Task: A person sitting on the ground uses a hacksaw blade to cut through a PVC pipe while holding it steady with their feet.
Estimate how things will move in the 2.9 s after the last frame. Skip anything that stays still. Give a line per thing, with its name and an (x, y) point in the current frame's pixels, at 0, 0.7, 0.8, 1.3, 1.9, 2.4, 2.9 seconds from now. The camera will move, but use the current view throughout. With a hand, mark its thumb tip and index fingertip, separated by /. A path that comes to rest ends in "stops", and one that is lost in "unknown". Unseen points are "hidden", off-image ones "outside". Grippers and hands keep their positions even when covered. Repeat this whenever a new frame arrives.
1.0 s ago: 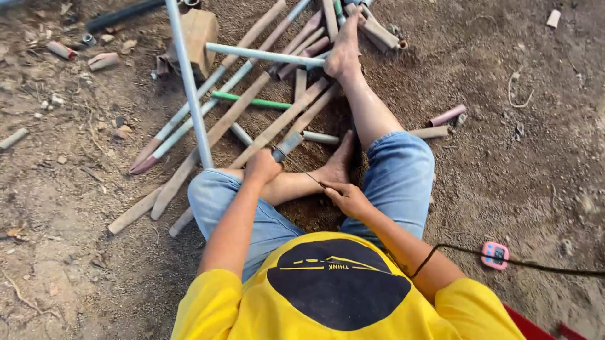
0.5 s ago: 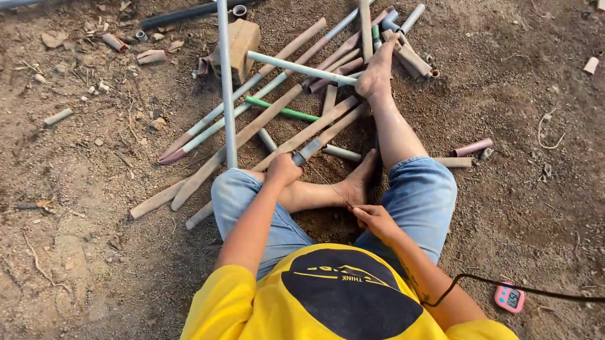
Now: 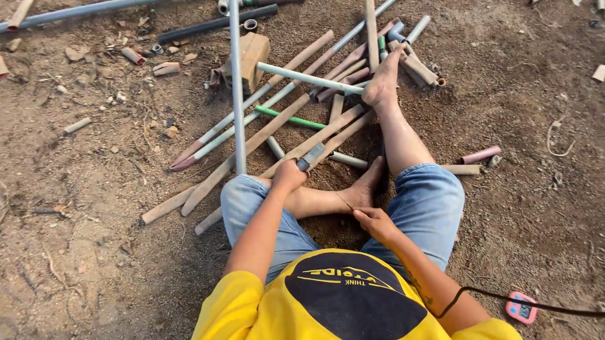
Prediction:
thin hacksaw blade: (346, 203) (340, 195) (340, 194) (339, 186) (334, 172) (341, 189) (347, 205)
right hand: (355, 212)/(349, 211) (357, 211)/(354, 210) (355, 209)/(359, 223) (369, 216)/(362, 201) (371, 216)/(356, 197) (366, 217)/(354, 198) (358, 216)/(353, 207)

